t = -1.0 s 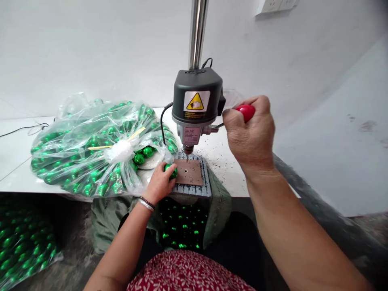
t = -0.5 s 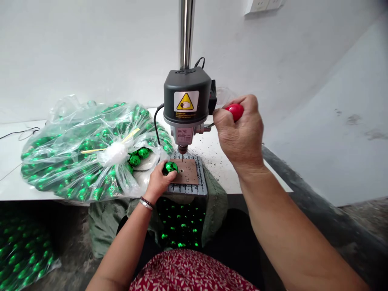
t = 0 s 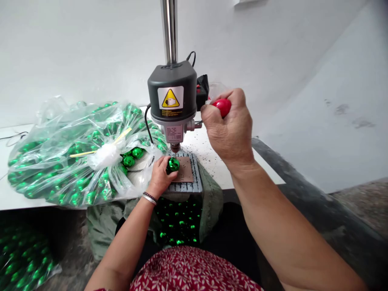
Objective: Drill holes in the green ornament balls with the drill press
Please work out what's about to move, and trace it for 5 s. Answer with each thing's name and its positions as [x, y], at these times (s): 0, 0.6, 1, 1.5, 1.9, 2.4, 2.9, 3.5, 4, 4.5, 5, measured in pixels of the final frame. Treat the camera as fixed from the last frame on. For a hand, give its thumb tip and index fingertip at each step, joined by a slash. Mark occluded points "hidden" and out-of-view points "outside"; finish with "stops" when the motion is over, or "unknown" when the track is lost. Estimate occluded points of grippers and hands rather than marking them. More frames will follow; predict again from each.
shiny green ornament ball: [128, 161] [128, 161] [128, 161] [128, 161] [128, 161] [128, 161] [128, 161] [136, 162] [144, 164] [165, 172] [167, 167]
drill press lever with red knob: [221, 107] [222, 108] [223, 113] [225, 122] [223, 133] [219, 146] [224, 108] [224, 103] stops
left hand: [174, 171]/[172, 158] [179, 171]/[175, 160] [180, 173]/[177, 160] [180, 172]/[177, 160] [181, 172]/[177, 160] [182, 172]/[177, 160] [181, 172]/[176, 163] [132, 163]/[131, 156] [146, 169]/[145, 156] [173, 181]/[166, 162] [172, 167]/[171, 162]
right hand: [204, 103]/[211, 106] [205, 104]/[211, 107] [204, 107]/[212, 111] [206, 114]/[214, 123] [208, 126]/[212, 132] [207, 138]/[211, 141] [207, 107]/[212, 114] [208, 99]/[215, 102] [206, 101]/[215, 106] [206, 100]/[214, 106] [205, 99]/[208, 104]

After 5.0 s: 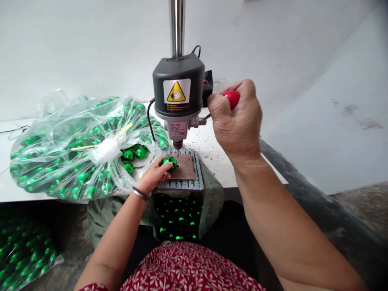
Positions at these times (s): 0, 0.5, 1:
drill press lever with red knob: [230, 99] [229, 99] [225, 73]
right hand: [212, 93]/[214, 99] [213, 93]/[220, 98] [210, 70]/[222, 80]

